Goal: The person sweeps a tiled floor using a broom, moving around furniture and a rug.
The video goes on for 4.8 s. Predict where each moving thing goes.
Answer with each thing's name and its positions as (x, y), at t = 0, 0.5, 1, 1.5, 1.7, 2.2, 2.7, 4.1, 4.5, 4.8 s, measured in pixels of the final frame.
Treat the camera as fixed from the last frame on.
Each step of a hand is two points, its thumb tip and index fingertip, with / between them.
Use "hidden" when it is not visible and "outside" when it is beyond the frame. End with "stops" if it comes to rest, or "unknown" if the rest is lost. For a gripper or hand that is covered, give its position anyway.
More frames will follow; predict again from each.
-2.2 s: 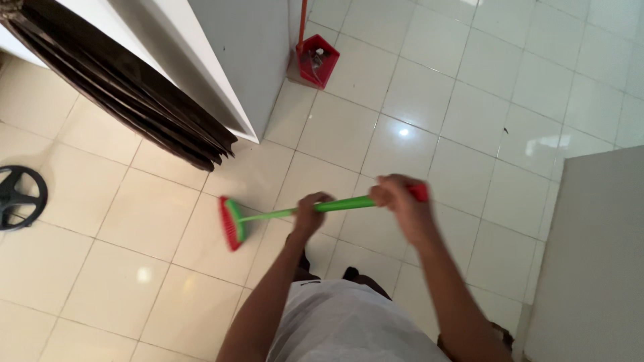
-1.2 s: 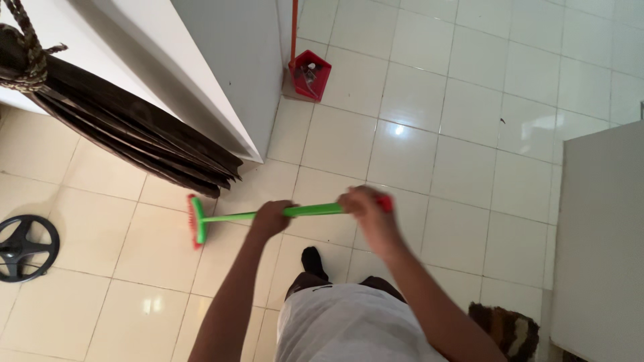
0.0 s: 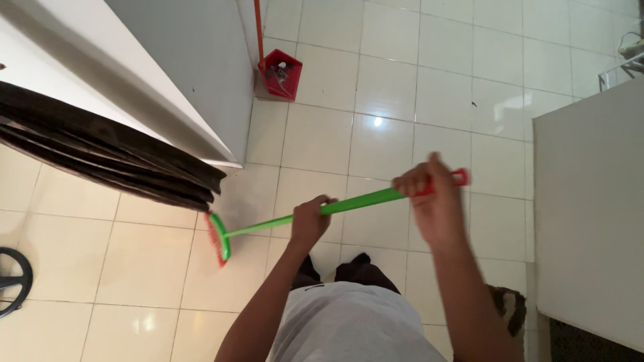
green and red broom: (322, 210) (349, 174) (432, 124) (360, 174) (381, 152) (440, 116) (375, 172) (479, 98) (466, 57) (391, 73)
left hand: (335, 201)/(331, 205) (349, 175)/(356, 172) (418, 129)/(421, 127) (350, 179)/(349, 178) (371, 159)/(374, 156) (425, 125)/(430, 120) (370, 177)/(367, 178) (463, 113)/(470, 106) (459, 88)/(456, 83) (384, 97)/(381, 93)
right hand: (436, 157)/(428, 188) (410, 138)/(423, 169) (556, 68)/(558, 101) (413, 115)/(428, 129) (442, 98)/(457, 115) (534, 75)/(543, 96) (438, 110)/(458, 122) (547, 77)/(550, 82) outside/(611, 10) (494, 15)/(500, 39)

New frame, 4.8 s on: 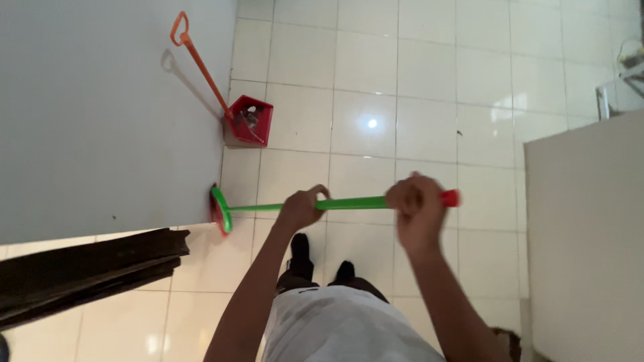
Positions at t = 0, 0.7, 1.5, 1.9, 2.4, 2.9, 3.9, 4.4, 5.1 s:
green and red broom: (320, 205) (383, 187) (373, 179) (427, 229) (472, 355) (478, 358) outside outside outside
left hand: (327, 206)/(324, 200) (395, 190)/(386, 191) (378, 183)/(379, 179) (423, 229)/(415, 225) (467, 360)/(476, 353) (454, 334)/(457, 331) outside outside outside
right hand: (417, 175)/(423, 207) (462, 191)/(456, 212) (394, 168)/(411, 190) (532, 248)/(536, 286) outside outside outside outside (453, 353)/(446, 353)

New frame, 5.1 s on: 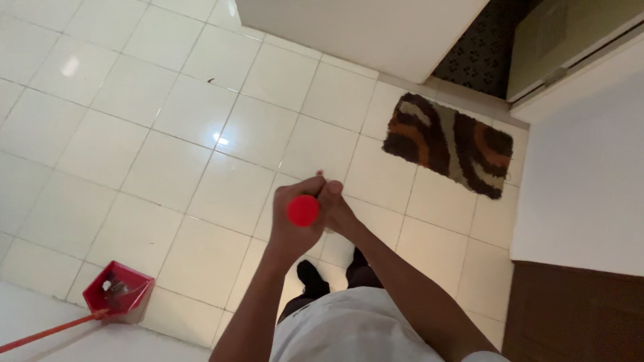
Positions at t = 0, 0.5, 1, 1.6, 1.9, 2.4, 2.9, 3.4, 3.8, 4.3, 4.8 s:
green and red broom: (307, 209) (440, 200) (439, 201) (449, 178) (452, 178) (441, 177) (340, 132) (292, 121) (334, 78) (330, 70) (322, 33)
left hand: (336, 184)/(319, 208) (447, 182)/(441, 191) (462, 172)/(455, 195) (541, 176)/(512, 183) (468, 147)/(470, 168) (446, 156)/(442, 175) (374, 90)/(364, 115) (299, 75)/(297, 83) (315, 49)/(330, 69) (333, 2)/(343, 34) outside
right hand: (302, 200)/(308, 202) (426, 210)/(431, 210) (419, 208)/(411, 206) (430, 180)/(405, 182) (428, 194)/(426, 188) (430, 187)/(424, 183) (327, 141)/(315, 145) (288, 126)/(287, 132) (334, 94)/(328, 94) (314, 98)/(311, 109) (307, 59)/(300, 71)

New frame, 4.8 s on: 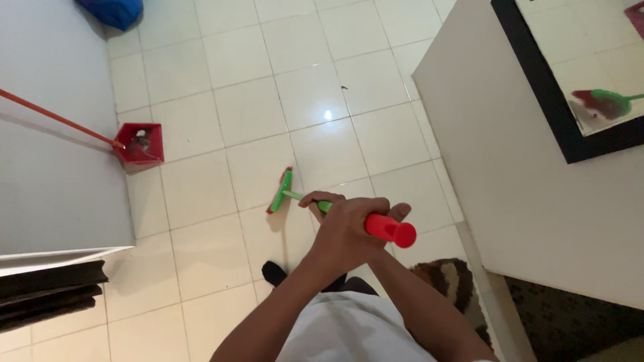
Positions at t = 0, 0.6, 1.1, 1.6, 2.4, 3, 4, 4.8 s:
green and red broom: (326, 206) (393, 201) (381, 191) (438, 172) (402, 130) (423, 101) (389, 101) (437, 147)
left hand: (397, 218)/(375, 227) (389, 169)/(378, 196) (432, 174)/(409, 199) (501, 161)/(452, 175) (457, 93)/(425, 109) (470, 66)/(428, 82) (459, 101)/(429, 112) (452, 102)/(435, 121)
right hand: (308, 202)/(300, 201) (388, 204)/(387, 203) (383, 178)/(364, 194) (410, 170)/(405, 177) (375, 145)/(382, 145) (390, 114)/(391, 117) (377, 103)/(375, 103) (424, 165)/(426, 164)

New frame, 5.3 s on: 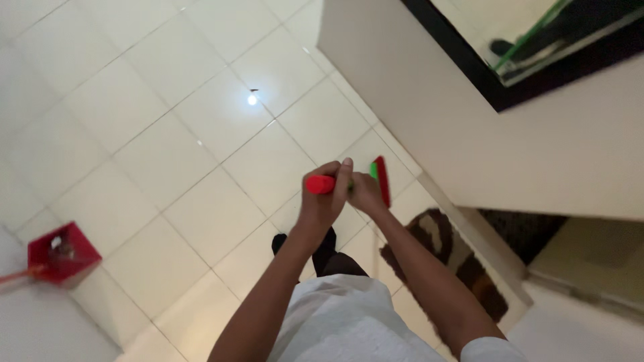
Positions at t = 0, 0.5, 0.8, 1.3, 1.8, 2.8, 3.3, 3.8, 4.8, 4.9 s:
green and red broom: (350, 184) (247, 223) (192, 246) (168, 251) (48, 310) (155, 201) (8, 175) outside outside outside
left hand: (349, 164)/(346, 188) (300, 197)/(298, 216) (256, 244)/(234, 241) (97, 240)/(102, 274) (8, 315)/(28, 323) (81, 210)/(96, 232) outside outside outside outside
right hand: (341, 184)/(345, 185) (244, 225)/(235, 226) (190, 241)/(186, 245) (192, 239)/(202, 239) (80, 292)/(77, 285) (186, 191)/(189, 189) (37, 191)/(41, 196) (17, 124)/(12, 126) outside outside

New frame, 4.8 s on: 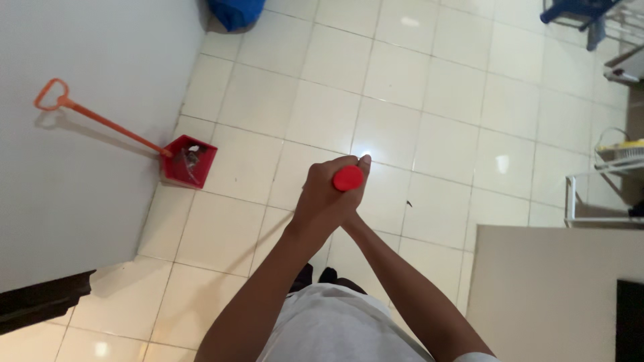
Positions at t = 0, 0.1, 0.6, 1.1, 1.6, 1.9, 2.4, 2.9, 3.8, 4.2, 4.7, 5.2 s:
green and red broom: (344, 180) (317, 179) (265, 146) (216, 203) (226, 245) (248, 213) (258, 167) (270, 214) (210, 221) (181, 274) (147, 247) (174, 238)
left hand: (370, 161)/(349, 192) (352, 158)/(329, 185) (254, 166)/(222, 119) (217, 214)/(211, 211) (242, 245)/(236, 250) (257, 209)/(260, 210) (267, 160)/(273, 177) (271, 209)/(277, 216) (229, 220)/(229, 209) (206, 260)/(208, 251) (191, 231)/(196, 226) (209, 223)/(207, 230)
right hand: (315, 186)/(314, 182) (297, 188)/(294, 181) (248, 155)/(243, 156) (183, 197)/(173, 190) (222, 200)/(230, 203) (247, 170)/(260, 174) (269, 85)/(285, 92) (256, 137)/(283, 139) (214, 116)/(243, 129) (180, 239)/(186, 253) (155, 238)/(185, 233) (172, 251)/(171, 256)

